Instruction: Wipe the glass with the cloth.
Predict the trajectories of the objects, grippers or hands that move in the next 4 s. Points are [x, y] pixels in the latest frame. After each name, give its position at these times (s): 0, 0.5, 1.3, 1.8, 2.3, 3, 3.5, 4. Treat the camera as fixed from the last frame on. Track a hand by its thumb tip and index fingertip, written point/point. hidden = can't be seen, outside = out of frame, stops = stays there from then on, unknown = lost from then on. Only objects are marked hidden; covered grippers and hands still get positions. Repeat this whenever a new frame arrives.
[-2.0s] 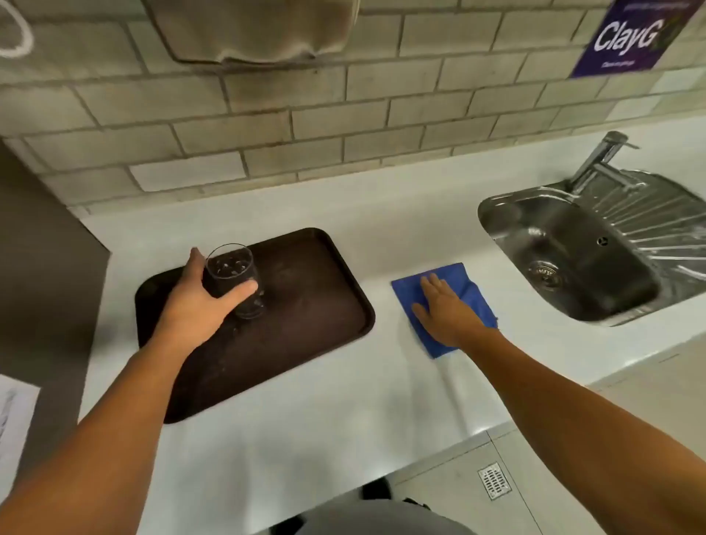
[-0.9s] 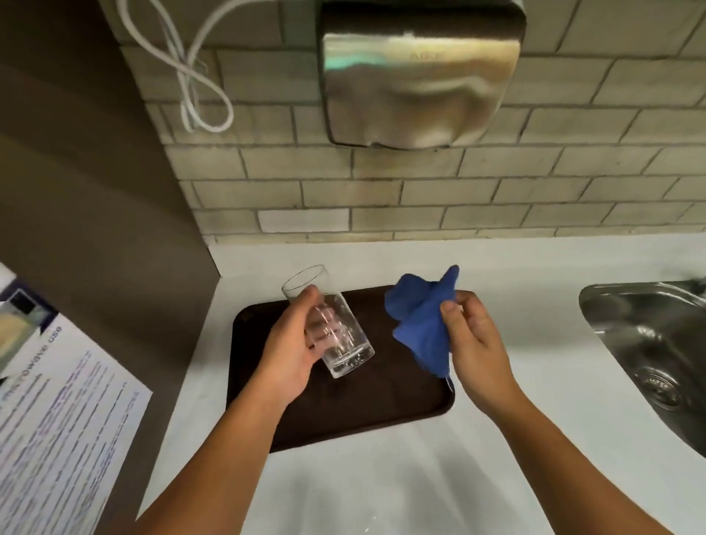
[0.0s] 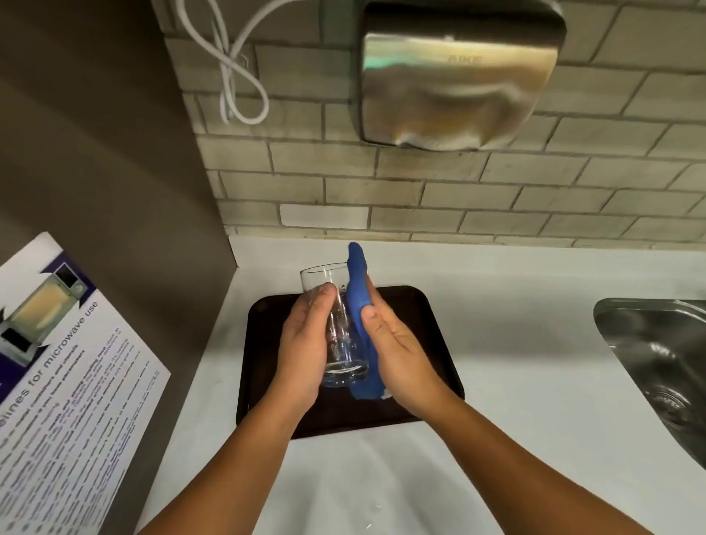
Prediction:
clear drinking glass: [335, 324] [333, 314] [347, 299] [333, 316] [328, 314] [347, 300] [362, 299] [363, 309]
blue cloth: [360, 320] [349, 292] [370, 303] [341, 307] [342, 320] [365, 293] [383, 295] [373, 269]
left hand: [331, 288]/[340, 287] [330, 275]/[338, 278] [345, 259]/[354, 276] [321, 266]/[359, 292] [321, 275]/[338, 286] [345, 257]/[366, 279] [364, 259]/[374, 283] [365, 264]/[384, 294]
right hand: [361, 311]/[357, 275] [358, 309]/[360, 272] [377, 293]/[366, 268] [364, 333]/[348, 298] [357, 328]/[333, 300] [376, 297]/[362, 271] [390, 288]/[385, 258] [385, 278]/[384, 246]

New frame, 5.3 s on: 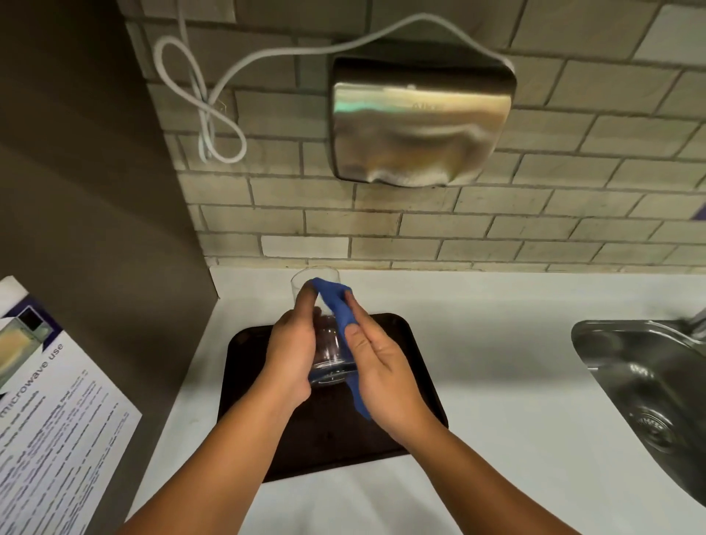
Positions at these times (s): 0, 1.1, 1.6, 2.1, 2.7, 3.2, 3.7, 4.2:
clear drinking glass: [325, 328] [331, 313] [331, 304] [333, 318] [337, 340] [336, 343] [330, 329] [315, 290]
blue cloth: [343, 320] [353, 337] [358, 336] [357, 345] [343, 311] [336, 320] [343, 320] [350, 350]
left hand: [317, 286]/[333, 311] [347, 285]/[352, 303] [330, 273]/[335, 293] [330, 288]/[341, 305] [334, 299]/[363, 314] [332, 314]/[359, 320] [329, 307]/[350, 322] [319, 265]/[312, 279]
right hand: [353, 329]/[348, 295] [361, 315]/[341, 293] [368, 313]/[344, 301] [367, 310]/[346, 289] [358, 326]/[339, 300] [352, 340]/[326, 319] [359, 328]/[338, 306] [359, 329]/[348, 300]

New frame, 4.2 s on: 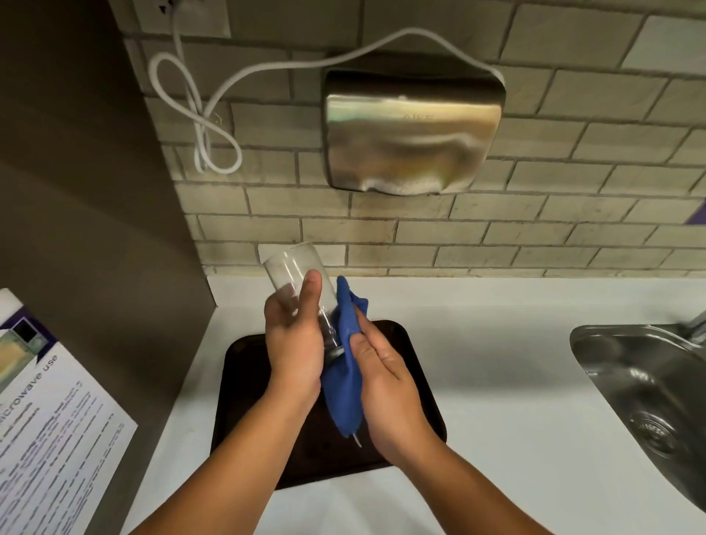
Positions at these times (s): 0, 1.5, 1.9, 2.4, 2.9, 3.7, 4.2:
clear drinking glass: [310, 298] [324, 324] [314, 304] [340, 333] stops
blue cloth: [345, 359] [352, 350] [332, 337] [367, 350] [365, 361] [363, 341] [363, 352]
left hand: [313, 273]/[308, 287] [326, 293]/[344, 307] [327, 292]/[347, 319] [341, 297]/[352, 321] [329, 295]/[353, 318] [346, 300]/[355, 317] [351, 302]/[341, 313]
right hand: [354, 337]/[343, 308] [365, 339]/[350, 301] [347, 351]/[330, 306] [372, 328]/[349, 303] [369, 336]/[355, 311] [375, 322]/[366, 294] [369, 319]/[354, 298]

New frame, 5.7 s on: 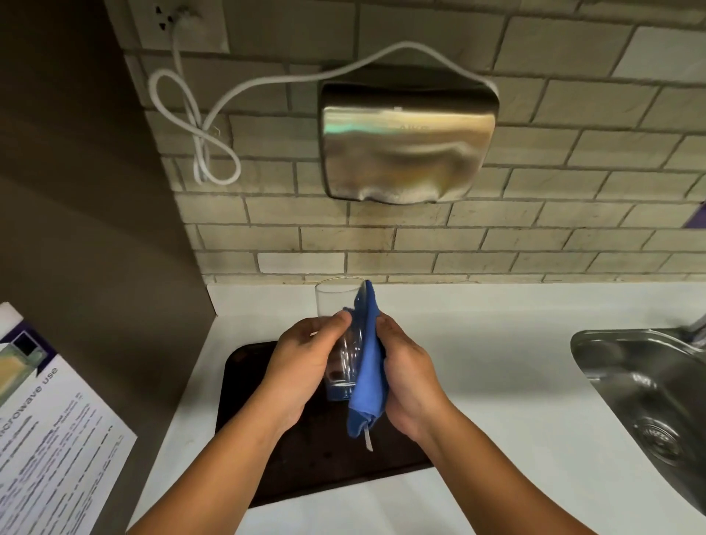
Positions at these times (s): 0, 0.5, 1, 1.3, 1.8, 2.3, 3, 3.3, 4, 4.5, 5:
clear drinking glass: [343, 336] [337, 332] [341, 335] [341, 316] [343, 317] [343, 342] [343, 343] [344, 343] [332, 336] [354, 338] [341, 335]
blue cloth: [370, 362] [358, 355] [365, 360] [362, 381] [361, 381] [369, 360] [366, 366] [369, 356] [353, 361] [358, 402] [363, 363]
left hand: [346, 310]/[346, 323] [341, 302]/[344, 320] [343, 301]/[345, 320] [342, 301]/[328, 299] [346, 322]/[328, 303] [353, 320]/[355, 326] [351, 334]/[356, 335] [367, 343]/[351, 338] [347, 320]/[351, 331] [343, 317]/[351, 333] [362, 335]/[359, 337]
right hand: [378, 321]/[358, 312] [367, 324]/[365, 295] [372, 325]/[362, 300] [373, 334]/[350, 323] [375, 335]/[343, 340] [373, 327]/[364, 294] [373, 323]/[364, 297] [372, 322]/[367, 296] [359, 334]/[357, 303] [375, 341]/[347, 342] [369, 330]/[365, 298]

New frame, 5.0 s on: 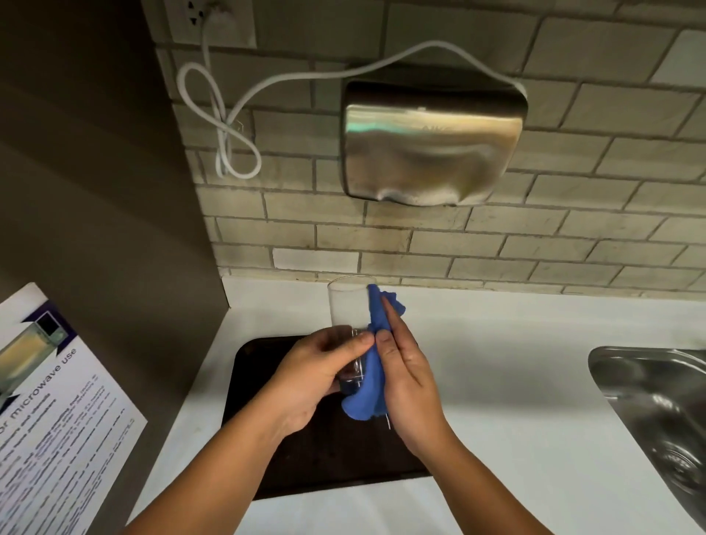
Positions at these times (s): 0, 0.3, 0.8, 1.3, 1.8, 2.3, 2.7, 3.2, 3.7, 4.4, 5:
clear drinking glass: [352, 334] [353, 334] [367, 313] [342, 323] [349, 333] [339, 336] [332, 336] [309, 339] [281, 351] [282, 348] [297, 350]
blue cloth: [373, 364] [376, 363] [365, 396] [368, 363] [372, 350] [360, 357] [352, 356] [333, 367] [309, 379] [310, 389] [322, 411]
left hand: [374, 336]/[370, 338] [367, 338]/[372, 340] [383, 340]/[360, 301] [355, 332]/[344, 321] [360, 335]/[353, 329] [347, 335]/[338, 340] [338, 337]/[328, 339] [318, 340]/[310, 340] [282, 341]/[283, 348] [278, 334]/[284, 345] [311, 361]/[299, 349]
right hand: [381, 332]/[378, 299] [376, 326]/[375, 291] [377, 326]/[348, 327] [375, 323]/[366, 293] [375, 315]/[376, 286] [364, 324]/[364, 296] [356, 322]/[346, 303] [333, 332]/[327, 309] [305, 341]/[294, 329] [310, 338]/[288, 342] [327, 350]/[302, 364]

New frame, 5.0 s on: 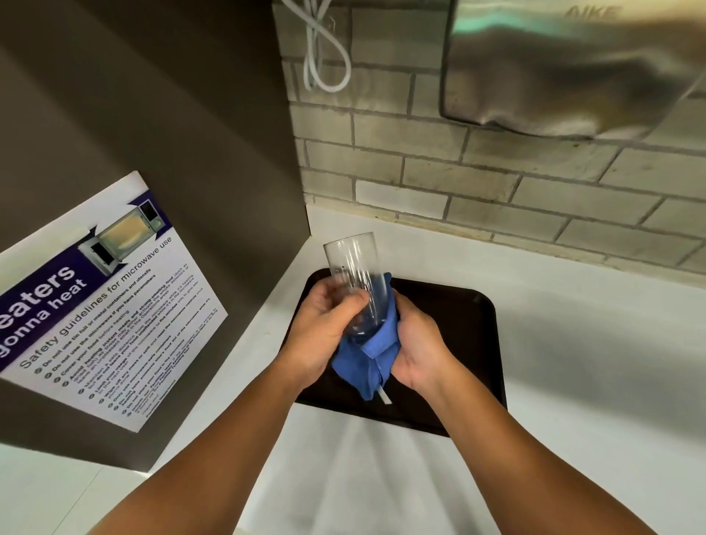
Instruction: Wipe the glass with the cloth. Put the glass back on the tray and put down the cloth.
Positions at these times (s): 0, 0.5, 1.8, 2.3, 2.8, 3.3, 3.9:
clear drinking glass: [357, 283] [359, 293] [364, 318] stops
blue cloth: [371, 347] [392, 362] [468, 369] [540, 364] [550, 379] [558, 374] [558, 374]
left hand: [367, 296]/[359, 283] [379, 314]/[347, 284] [380, 353]/[360, 320] [379, 354]/[355, 322] [378, 356]/[351, 323] [379, 357]/[354, 325] [363, 363]/[347, 326]
right hand: [388, 291]/[359, 298] [409, 303]/[379, 326] [485, 357]/[467, 348] [582, 380]/[555, 358] [558, 370]/[560, 342] [535, 380]/[550, 366] [528, 390]/[544, 371]

